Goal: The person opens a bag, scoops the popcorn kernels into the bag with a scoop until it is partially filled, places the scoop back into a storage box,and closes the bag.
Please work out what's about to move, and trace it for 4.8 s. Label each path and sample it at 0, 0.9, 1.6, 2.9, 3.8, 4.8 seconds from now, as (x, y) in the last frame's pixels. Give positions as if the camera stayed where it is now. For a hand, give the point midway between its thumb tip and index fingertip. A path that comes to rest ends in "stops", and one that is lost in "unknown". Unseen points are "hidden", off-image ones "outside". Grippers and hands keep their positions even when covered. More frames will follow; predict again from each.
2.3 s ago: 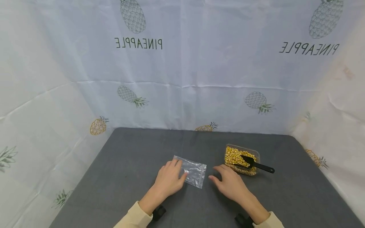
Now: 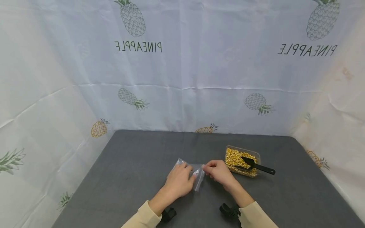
clear zip bag: (189, 174) (193, 173) (197, 173) (201, 169) stops
left hand: (195, 176) (201, 177) (198, 176) (200, 169) (199, 169) (194, 165)

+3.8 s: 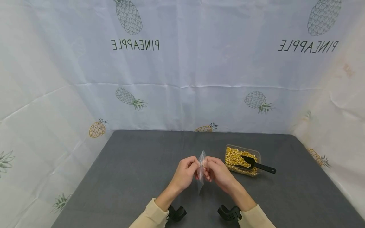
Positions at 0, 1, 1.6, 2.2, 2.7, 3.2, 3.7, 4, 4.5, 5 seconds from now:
left hand: (199, 170) (194, 165) (190, 165) (204, 163) (210, 169) (207, 170) stops
right hand: (206, 170) (209, 168) (214, 167) (213, 168) (210, 172) (210, 173) (212, 173) stops

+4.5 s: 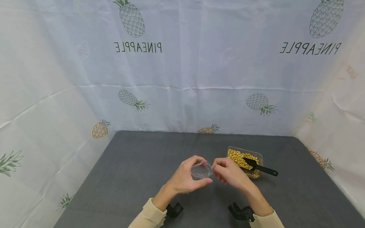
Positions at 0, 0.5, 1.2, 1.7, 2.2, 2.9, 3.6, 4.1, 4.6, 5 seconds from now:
black plastic scoop: (257, 167) (257, 167) (257, 167) (257, 167) (257, 167) (255, 167) (255, 166) (258, 164) (263, 164) (266, 165)
left hand: (209, 174) (208, 174) (205, 175) stops
right hand: (214, 173) (214, 172) (223, 173) (233, 170) (253, 168) (258, 169) (259, 170) (261, 169) (269, 168) (271, 169)

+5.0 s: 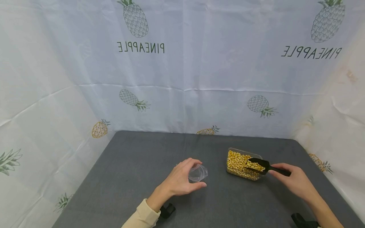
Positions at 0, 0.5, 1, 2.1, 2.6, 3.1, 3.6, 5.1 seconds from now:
black plastic scoop: (267, 167) (262, 166) (256, 164) (234, 165) (226, 169) (221, 172) (221, 172) (216, 174)
right hand: (272, 171) (269, 171) (263, 168) (242, 168) (233, 171) (227, 175) (227, 175) (220, 178)

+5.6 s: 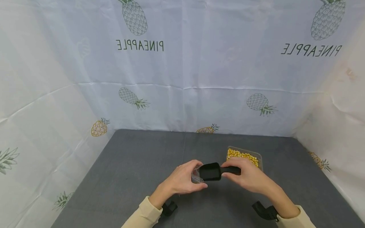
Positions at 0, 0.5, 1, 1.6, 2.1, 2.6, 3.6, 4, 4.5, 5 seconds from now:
black plastic scoop: (217, 171) (225, 170) (236, 170) (249, 167) (258, 165) (265, 165) (256, 163) (252, 163) (255, 163) (259, 165)
right hand: (222, 175) (230, 174) (243, 172) (255, 170) (265, 169) (271, 168) (260, 166) (256, 166) (259, 167) (264, 168)

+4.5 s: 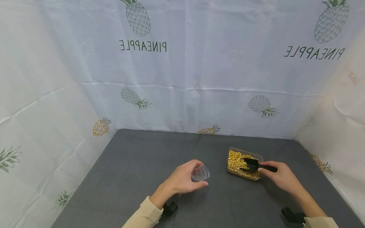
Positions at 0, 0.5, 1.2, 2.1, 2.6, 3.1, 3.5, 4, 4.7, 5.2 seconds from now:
black plastic scoop: (257, 165) (260, 167) (260, 166) (250, 165) (243, 167) (233, 168) (228, 169) (224, 170) (221, 171) (218, 170)
right hand: (260, 169) (266, 171) (267, 169) (256, 168) (249, 168) (239, 170) (234, 172) (229, 173) (227, 174) (224, 173)

